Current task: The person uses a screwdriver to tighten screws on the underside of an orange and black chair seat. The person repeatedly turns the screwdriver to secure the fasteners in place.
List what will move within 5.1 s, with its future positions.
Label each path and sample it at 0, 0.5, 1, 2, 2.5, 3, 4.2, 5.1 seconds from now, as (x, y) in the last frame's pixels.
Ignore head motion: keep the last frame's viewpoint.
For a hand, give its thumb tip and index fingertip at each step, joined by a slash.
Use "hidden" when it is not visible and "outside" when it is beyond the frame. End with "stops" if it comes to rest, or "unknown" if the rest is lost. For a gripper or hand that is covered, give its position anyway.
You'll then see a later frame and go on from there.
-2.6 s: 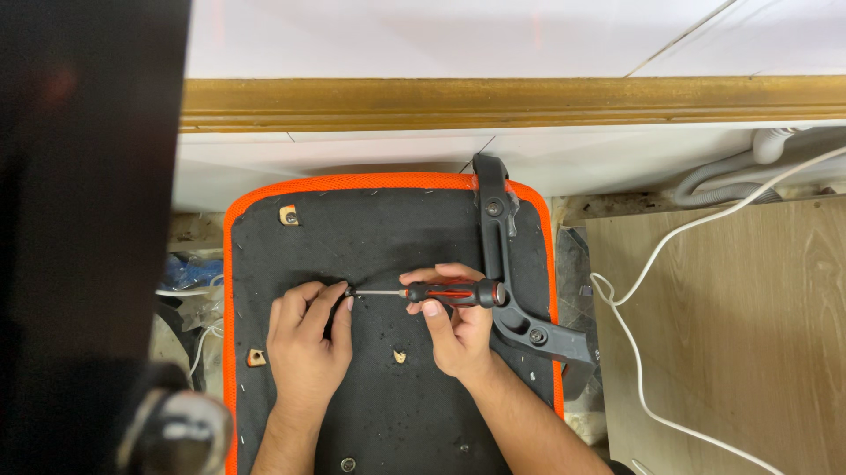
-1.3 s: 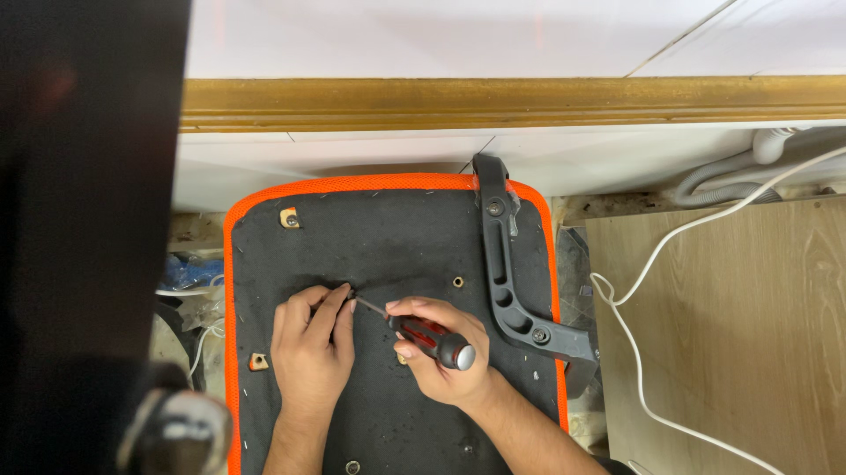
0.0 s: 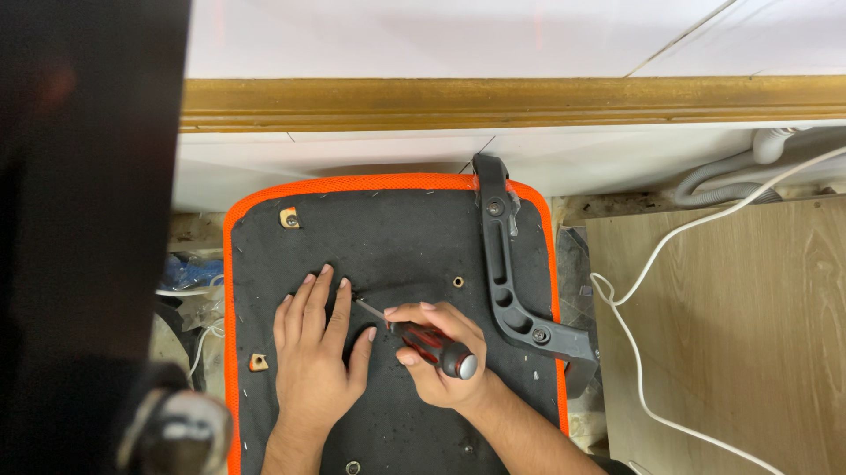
red and black screwdriver: (420, 339) (419, 340) (417, 356) (424, 355) (416, 350) (412, 333) (415, 343) (424, 347)
left hand: (370, 330)/(344, 284) (372, 335)/(340, 293) (378, 342)/(348, 294) (379, 346)/(346, 298) (376, 345)/(344, 297) (376, 345)/(343, 294) (377, 346)/(344, 293) (378, 350)/(353, 302)
right hand: (397, 350)/(421, 302) (393, 346)/(421, 306) (388, 363)/(417, 324) (396, 365)/(418, 324) (381, 358)/(398, 321) (381, 337)/(394, 306) (376, 341)/(389, 308) (387, 346)/(402, 312)

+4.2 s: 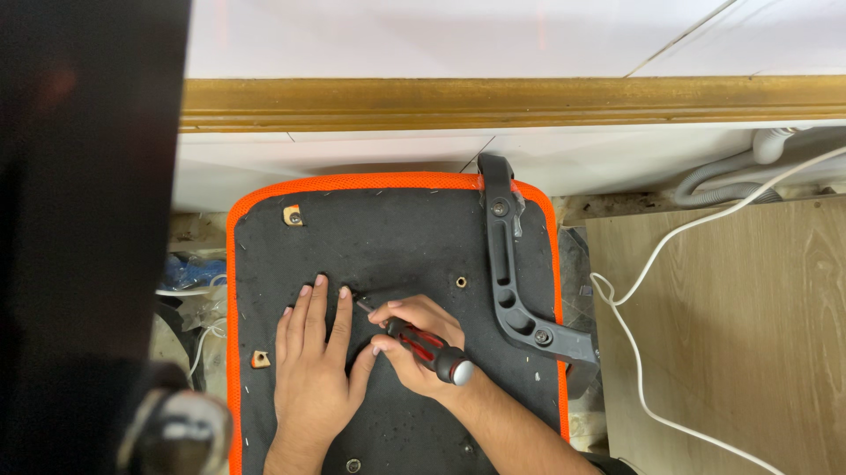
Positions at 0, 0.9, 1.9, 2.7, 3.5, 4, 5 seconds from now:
red and black screwdriver: (415, 342) (424, 345) (420, 347) (423, 342) (431, 332) (430, 329) (406, 299)
left hand: (377, 344)/(343, 291) (378, 349)/(353, 300) (379, 347)/(344, 293) (383, 339)/(343, 288) (352, 300)/(347, 288) stops
right hand: (376, 340)/(389, 306) (387, 344)/(402, 310) (382, 354)/(395, 319) (389, 345)/(401, 312) (398, 335)/(409, 299) (397, 328)/(412, 287) (373, 303)/(389, 281)

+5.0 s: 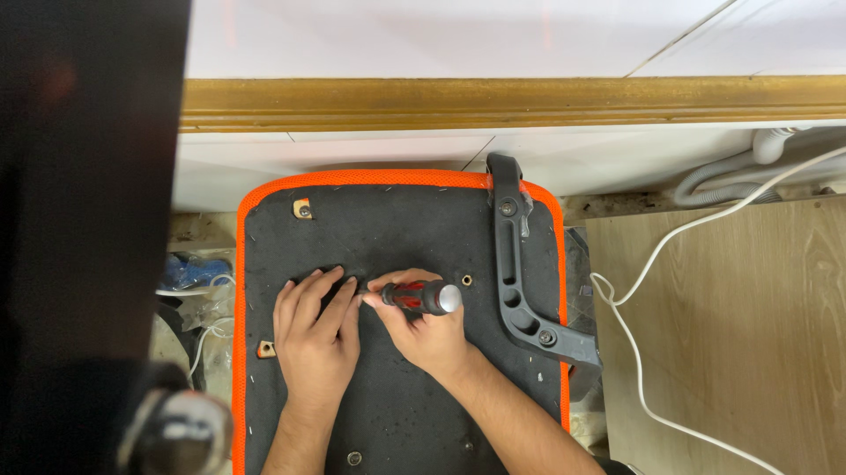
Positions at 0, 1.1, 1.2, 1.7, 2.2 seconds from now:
red and black screwdriver: (408, 297) (425, 310) (429, 310) (437, 310) (442, 310)
left hand: (355, 298)/(351, 280) (352, 293)/(342, 286) (353, 294)/(343, 289) (355, 301)/(350, 297) (361, 307)/(356, 305)
right hand: (375, 301)/(391, 279) (382, 307)/(390, 278) (384, 306)/(393, 277) (392, 307)/(403, 278) (397, 307)/(410, 279)

